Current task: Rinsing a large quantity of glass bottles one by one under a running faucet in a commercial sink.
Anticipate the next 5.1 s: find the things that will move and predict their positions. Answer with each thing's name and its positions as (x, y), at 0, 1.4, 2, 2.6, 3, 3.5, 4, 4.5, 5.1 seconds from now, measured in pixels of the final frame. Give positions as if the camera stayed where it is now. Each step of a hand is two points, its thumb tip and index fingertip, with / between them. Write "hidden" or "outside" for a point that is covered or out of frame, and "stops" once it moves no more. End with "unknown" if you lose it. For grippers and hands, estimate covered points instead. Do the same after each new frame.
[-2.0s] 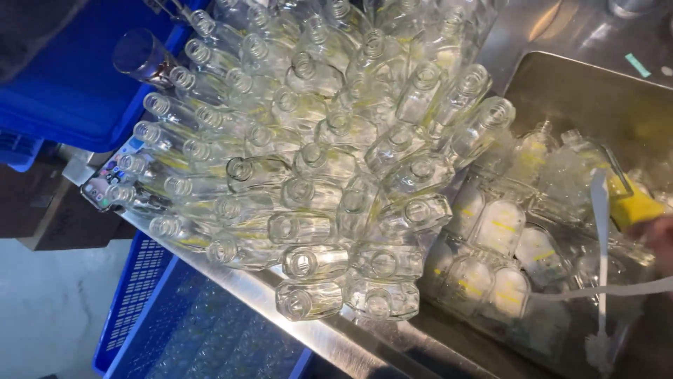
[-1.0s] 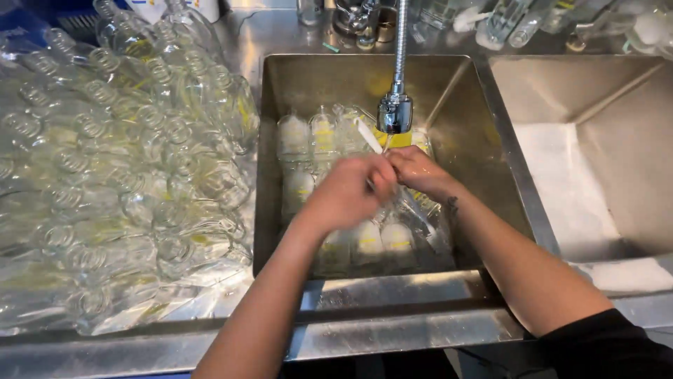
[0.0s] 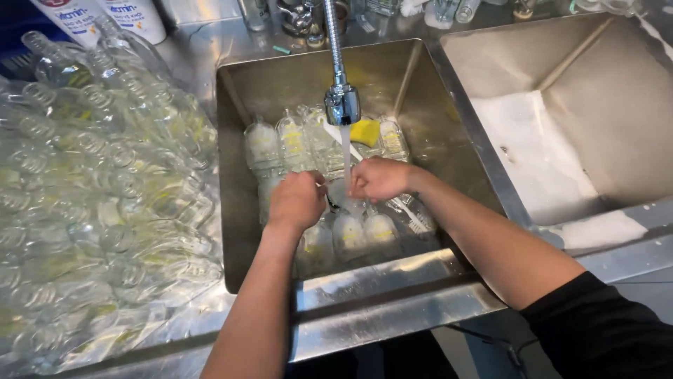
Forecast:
pair of clear glass bottles with yellow print: (341, 196) (323, 227) (356, 207) (358, 184) (356, 186) (359, 182) stops
left hand: (325, 194)/(326, 189) (310, 164)/(310, 169) (321, 164)/(313, 160) (360, 225)/(336, 167) (363, 221)/(335, 168) (379, 210)/(338, 158) (380, 198)/(343, 153) (371, 200)/(342, 148) (364, 202)/(339, 152)
right hand: (353, 195)/(357, 201) (309, 241)/(318, 241) (354, 215)/(347, 182) (361, 208)/(352, 159) (344, 210)/(339, 164) (348, 192)/(345, 155) (350, 186)/(340, 156) (377, 236)/(396, 227) (380, 241)/(398, 212)

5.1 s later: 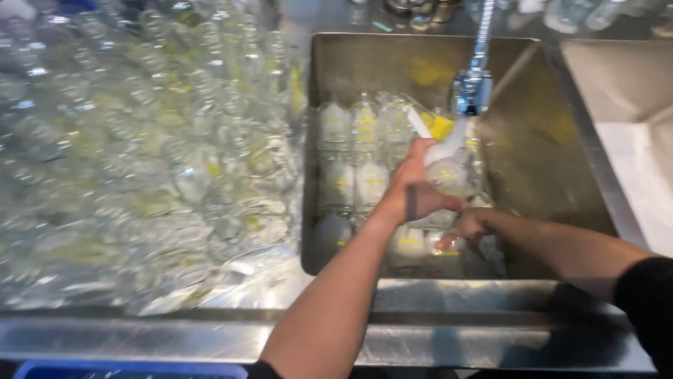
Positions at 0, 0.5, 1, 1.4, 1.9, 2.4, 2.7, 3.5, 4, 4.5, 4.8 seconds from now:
pair of clear glass bottles with yellow print: (446, 181) (447, 174) (441, 175) (444, 174) (444, 175) (445, 175) (444, 176) (444, 165) (429, 171) (440, 190) (436, 184)
pair of clear glass bottles with yellow print: (426, 245) (425, 245) (430, 248) (432, 249) (425, 253) (429, 249) (431, 250) (485, 236) (591, 194) outside outside
left hand: (469, 207)/(441, 146) (471, 198)/(437, 145) (463, 195)/(424, 147) (464, 195)/(426, 149) (464, 198)/(429, 148) (464, 197)/(427, 149) (463, 198)/(428, 150) (465, 192)/(425, 141) (451, 195)/(413, 144) (470, 201)/(425, 155) (465, 200)/(422, 152)
right hand: (438, 252)/(458, 225) (417, 252)/(420, 224) (407, 253)/(408, 219) (399, 248)/(411, 223) (396, 254)/(406, 224) (398, 251)/(398, 219) (404, 254)/(398, 222) (463, 236)/(452, 214) (496, 179)/(539, 139) (505, 169)/(547, 130) (501, 168)/(540, 131)

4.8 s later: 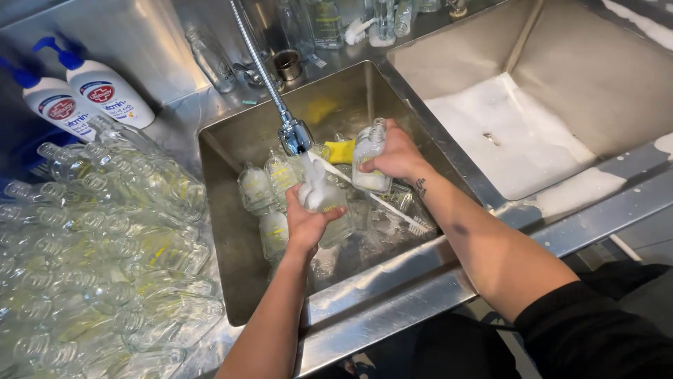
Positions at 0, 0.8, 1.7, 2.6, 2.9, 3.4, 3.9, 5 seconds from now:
pair of clear glass bottles with yellow print: (325, 204) (323, 205) (321, 202) (316, 203) (315, 201) (325, 209) (326, 216) (330, 218)
left hand: (347, 208)/(307, 184) (347, 208)/(307, 184) (344, 209)/(304, 184) (339, 207)/(298, 183) (340, 207)/(299, 183) (351, 220)/(309, 190) (351, 228)/(311, 197) (354, 228)/(313, 196)

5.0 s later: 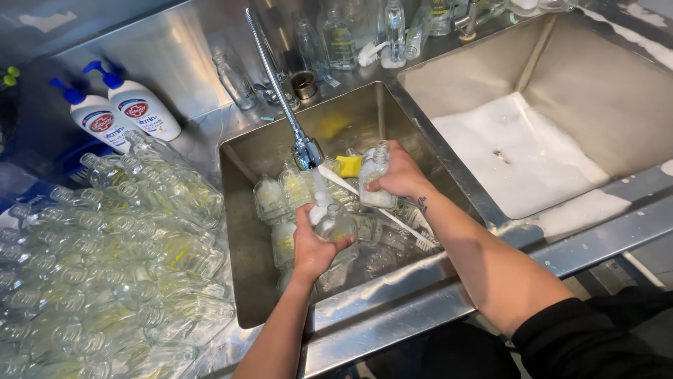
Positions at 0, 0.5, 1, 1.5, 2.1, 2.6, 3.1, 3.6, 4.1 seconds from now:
pair of clear glass bottles with yellow print: (334, 227) (334, 226) (335, 224) (336, 227) (328, 214) (326, 216) (328, 217) (333, 222) (342, 206)
pair of clear glass bottles with yellow print: (377, 177) (377, 176) (380, 170) (378, 168) (378, 168) (378, 167) (379, 169) (379, 168) (387, 145)
left hand: (356, 238)/(319, 206) (356, 238)/(321, 206) (359, 237)/(323, 205) (359, 235)/(321, 205) (351, 222)/(312, 202) (351, 220)/(311, 199) (351, 221)/(311, 199) (358, 234)/(323, 198) (347, 227)/(341, 186)
right hand: (367, 191)/(383, 151) (367, 189)/(384, 150) (371, 179)/(394, 143) (368, 181)/(390, 144) (367, 180)/(388, 143) (368, 178)/(389, 141) (368, 178)/(388, 143) (370, 179)/(390, 144) (376, 161)/(399, 118)

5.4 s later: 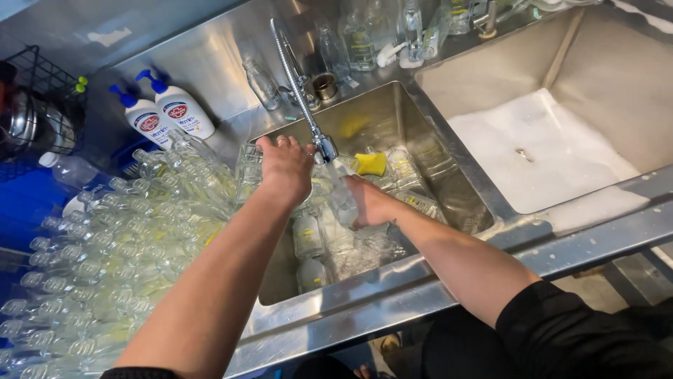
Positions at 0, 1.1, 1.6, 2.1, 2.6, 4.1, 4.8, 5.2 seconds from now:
pair of clear glass bottles with yellow print: (256, 168) (263, 179) (266, 178) (272, 188) (257, 179) (293, 203) (280, 197) (281, 198)
pair of clear glass bottles with yellow print: (344, 200) (346, 211) (348, 214) (353, 215) (352, 213) (363, 222) (359, 220) (355, 220)
left hand: (296, 174)/(306, 154) (307, 179)/(312, 162) (303, 193)/(309, 168) (311, 207)/(304, 192) (302, 217)/(290, 192) (284, 197)/(282, 193) (245, 187)/(275, 185) (261, 183)/(276, 188)
right hand: (351, 234)/(341, 187) (351, 239)/(341, 190) (349, 242)/(340, 191) (347, 240)/(344, 197) (355, 239)/(347, 192) (364, 247)/(348, 207) (367, 241)/(354, 206) (361, 245)/(353, 206)

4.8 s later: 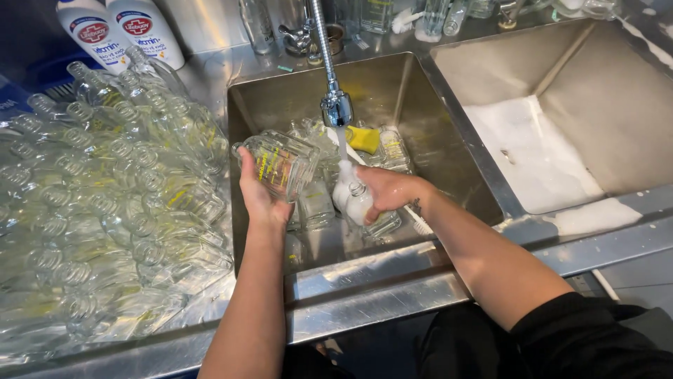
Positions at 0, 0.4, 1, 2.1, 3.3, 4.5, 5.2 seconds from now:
pair of clear glass bottles with yellow print: (362, 203) (361, 204) (360, 205) (360, 205) (352, 191) stops
left hand: (241, 145)/(272, 149) (262, 144)/(274, 154) (263, 142)/(272, 152) (263, 139)/(266, 150) (267, 142)/(255, 158) (260, 140)/(264, 149) (262, 144)/(273, 147)
right hand: (370, 228)/(356, 187) (366, 232)/(357, 188) (366, 232)/(354, 188) (364, 229)/(351, 176) (342, 210)/(348, 170) (344, 207)/(349, 162) (342, 208)/(350, 164)

